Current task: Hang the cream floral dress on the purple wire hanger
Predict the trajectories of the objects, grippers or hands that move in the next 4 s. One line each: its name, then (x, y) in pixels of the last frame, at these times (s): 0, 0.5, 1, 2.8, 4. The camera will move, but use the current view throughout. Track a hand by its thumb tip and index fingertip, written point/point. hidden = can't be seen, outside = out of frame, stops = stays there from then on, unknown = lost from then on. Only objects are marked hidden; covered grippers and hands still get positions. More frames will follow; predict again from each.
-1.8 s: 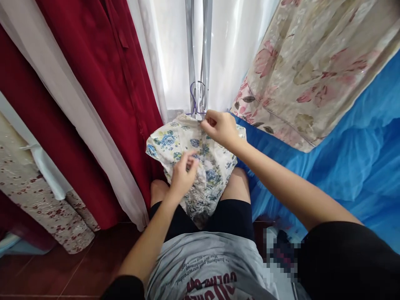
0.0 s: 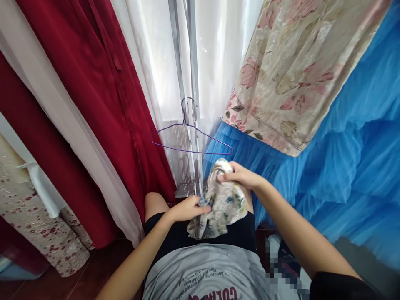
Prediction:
cream floral dress: (220, 203) (199, 180) (197, 171) (203, 174) (190, 174)
purple wire hanger: (189, 135) (189, 135) (189, 135) (207, 118) (197, 135)
left hand: (209, 207)/(206, 211) (178, 179)/(181, 180) (150, 151)/(151, 153) unknown
right hand: (218, 180)/(218, 181) (207, 134)/(207, 134) (212, 135)/(210, 134) (240, 135)/(245, 140) (195, 190)/(199, 198)

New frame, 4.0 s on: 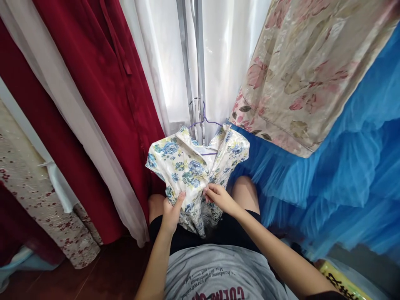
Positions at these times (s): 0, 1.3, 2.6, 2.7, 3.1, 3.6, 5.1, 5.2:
cream floral dress: (197, 173) (208, 175) (230, 176) (233, 176) (218, 201) (217, 205) (194, 174) (194, 175)
left hand: (185, 191)/(182, 186) (207, 159)/(208, 152) (207, 165)/(207, 168) (216, 166)/(217, 168) (225, 169)/(226, 165) (198, 209)/(199, 205) (155, 143)/(156, 148) (157, 140)/(157, 147)
right hand: (202, 189)/(205, 198) (214, 136)/(214, 141) (255, 168)/(258, 174) (258, 174)/(259, 179) (228, 169)/(215, 175) (226, 187)/(225, 186) (213, 156)/(216, 160) (213, 157)/(216, 160)

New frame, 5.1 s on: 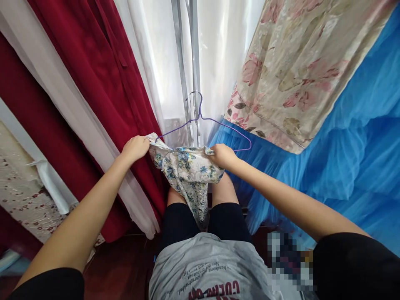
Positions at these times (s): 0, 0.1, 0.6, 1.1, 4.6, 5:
left hand: (148, 139)/(150, 145) (150, 137)/(151, 144) (154, 143)/(159, 135) (179, 132)/(179, 128) unknown
right hand: (209, 153)/(212, 157) (209, 154)/(211, 157) (206, 157)/(209, 159) (211, 156)/(212, 159) (202, 188)/(203, 195) (196, 179)/(199, 187)

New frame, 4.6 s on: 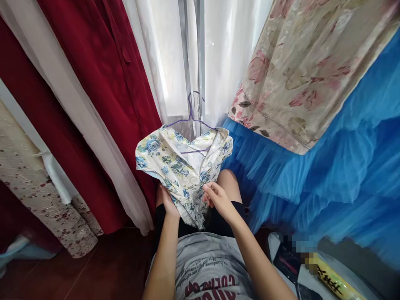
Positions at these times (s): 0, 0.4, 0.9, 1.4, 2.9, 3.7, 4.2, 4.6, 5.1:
cream floral dress: (186, 171) (186, 171) (191, 167) (193, 167) (207, 187) (220, 194) (210, 174) (204, 169) (198, 166)
right hand: (203, 186)/(204, 192) (197, 177)/(200, 184) (198, 184)/(202, 192) (193, 138)/(195, 147) (211, 178)/(213, 181) (236, 166)/(237, 167) (216, 131)/(219, 132) (215, 134)/(217, 133) (211, 135)/(211, 133)

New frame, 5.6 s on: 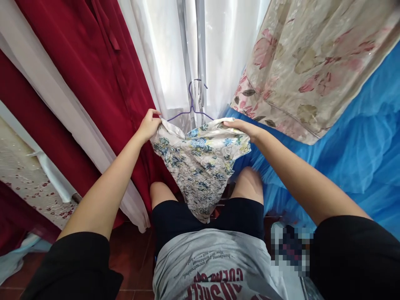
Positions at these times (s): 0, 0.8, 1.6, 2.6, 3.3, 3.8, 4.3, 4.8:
cream floral dress: (201, 163) (159, 194) (205, 162) (202, 165) (205, 158) (209, 160) (210, 164) (205, 155)
purple wire hanger: (192, 117) (131, 141) (216, 99) (207, 111) stops
left hand: (159, 122)/(160, 114) (148, 110)/(157, 129) (145, 123)/(171, 123) (187, 169)/(185, 166) (215, 187)/(216, 181) (211, 188)/(212, 190) (201, 130)/(205, 122) (166, 110)/(167, 114)
right hand: (223, 126)/(221, 127) (197, 183)/(177, 168) (266, 116)/(263, 122) (214, 173)/(211, 183) (216, 181)/(217, 190) (209, 128)/(210, 135) (209, 125)/(207, 135) (213, 152)/(213, 161)

